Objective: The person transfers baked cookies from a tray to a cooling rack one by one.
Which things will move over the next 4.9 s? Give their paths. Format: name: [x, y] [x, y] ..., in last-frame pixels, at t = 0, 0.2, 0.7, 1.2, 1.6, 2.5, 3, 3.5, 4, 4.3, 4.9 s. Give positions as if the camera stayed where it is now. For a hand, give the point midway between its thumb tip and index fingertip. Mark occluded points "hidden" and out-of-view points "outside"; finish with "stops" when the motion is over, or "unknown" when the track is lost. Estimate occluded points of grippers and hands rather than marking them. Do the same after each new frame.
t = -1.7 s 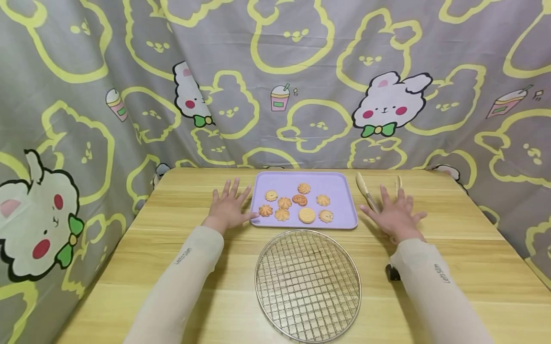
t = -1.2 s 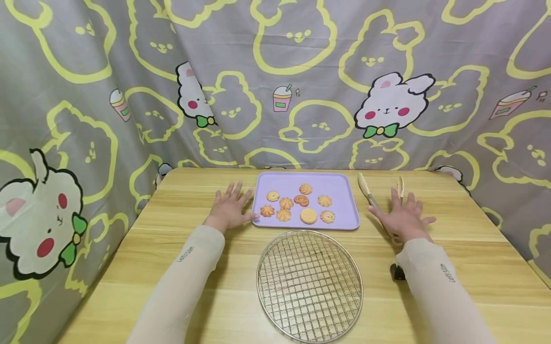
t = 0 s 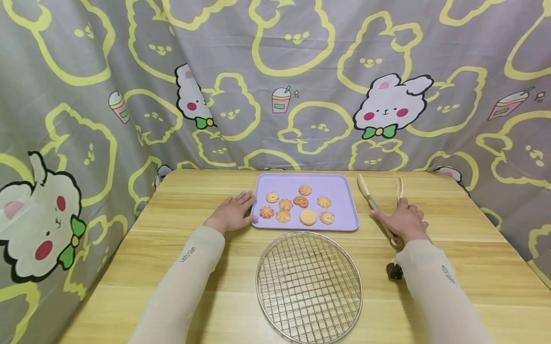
metal tongs with cream tips: [384, 204] [384, 204] [384, 203] [384, 203] [384, 203] [388, 203] [385, 203] [384, 202] [379, 203] [374, 208] [366, 215]
right hand: [392, 205] [391, 206] [389, 209] [391, 211] [394, 207] [399, 204] [394, 205] [390, 208] [386, 207] [379, 215] [375, 217]

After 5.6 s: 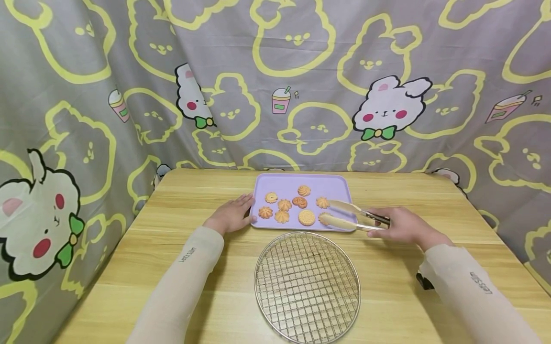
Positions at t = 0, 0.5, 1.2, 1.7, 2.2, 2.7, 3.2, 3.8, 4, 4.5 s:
metal tongs with cream tips: [358, 219] [356, 218] [355, 219] [355, 219] [356, 217] [349, 220] [341, 229] [334, 244] [334, 249] [333, 261]
scalloped cookie with dark specks: [325, 219] [325, 219] [325, 219] [326, 217] [325, 214] [317, 216] [308, 227] [299, 245] [299, 252] [296, 267]
right hand: [370, 223] [367, 222] [365, 223] [366, 223] [367, 222] [361, 225] [351, 235] [346, 248] [346, 254] [346, 265]

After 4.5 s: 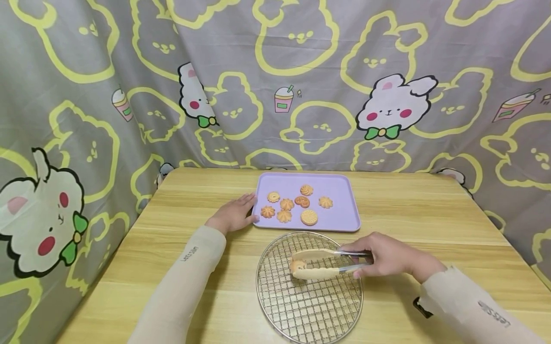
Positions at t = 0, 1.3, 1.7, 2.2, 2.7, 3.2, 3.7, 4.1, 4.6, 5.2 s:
metal tongs with cream tips: [336, 262] [330, 292] [329, 296] [330, 296] [329, 292] [327, 277] [330, 260] [331, 249] [331, 236] [333, 219]
scalloped cookie with dark specks: [298, 268] [292, 304] [292, 311] [294, 315] stops
right hand: [348, 266] [340, 293] [340, 298] [341, 300] [339, 296] [338, 278] [339, 262] [339, 251] [339, 237] [341, 222]

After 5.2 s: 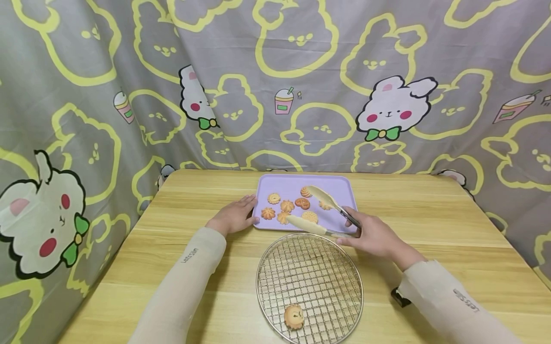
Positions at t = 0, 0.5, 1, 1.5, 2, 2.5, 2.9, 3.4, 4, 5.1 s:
metal tongs with cream tips: [333, 221] [337, 212] [341, 211] [343, 211] [344, 213] [344, 214] [343, 214] [344, 214] [346, 212] [343, 223]
ridged flower-shaped cookie: [325, 204] [325, 204] [325, 204] [325, 204] [325, 204] [325, 204] [325, 204] [328, 203] [327, 200] [316, 211]
right hand: [341, 224] [349, 214] [352, 213] [354, 216] [354, 218] [354, 219] [354, 219] [354, 220] [355, 218] [354, 228]

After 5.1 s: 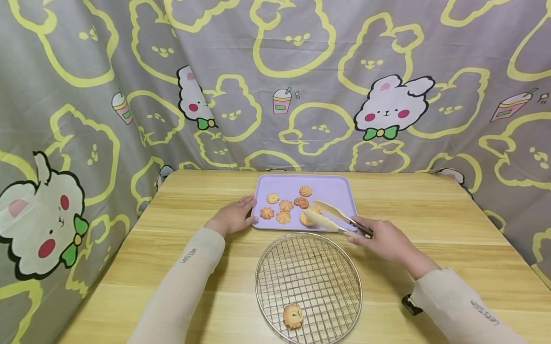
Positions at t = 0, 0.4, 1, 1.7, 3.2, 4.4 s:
metal tongs with cream tips: [341, 222] [341, 231] [345, 247] [347, 262] [355, 296] [353, 285]
ridged flower-shaped cookie: [314, 210] [312, 220] [310, 239] [310, 259] [318, 307] [320, 315]
right hand: [352, 227] [351, 236] [355, 251] [359, 266] [366, 300] [365, 286]

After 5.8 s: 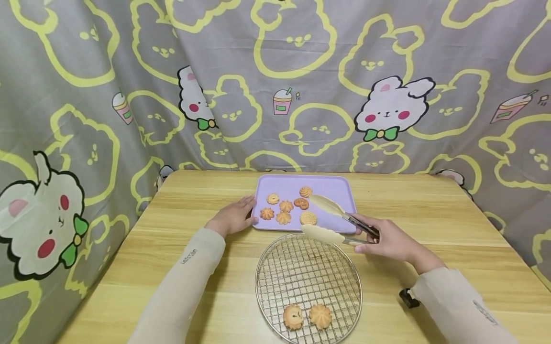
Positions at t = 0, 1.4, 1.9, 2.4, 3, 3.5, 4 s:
metal tongs with cream tips: [343, 226] [342, 217] [337, 220] stops
right hand: [355, 232] [352, 221] [349, 224] [348, 225] stops

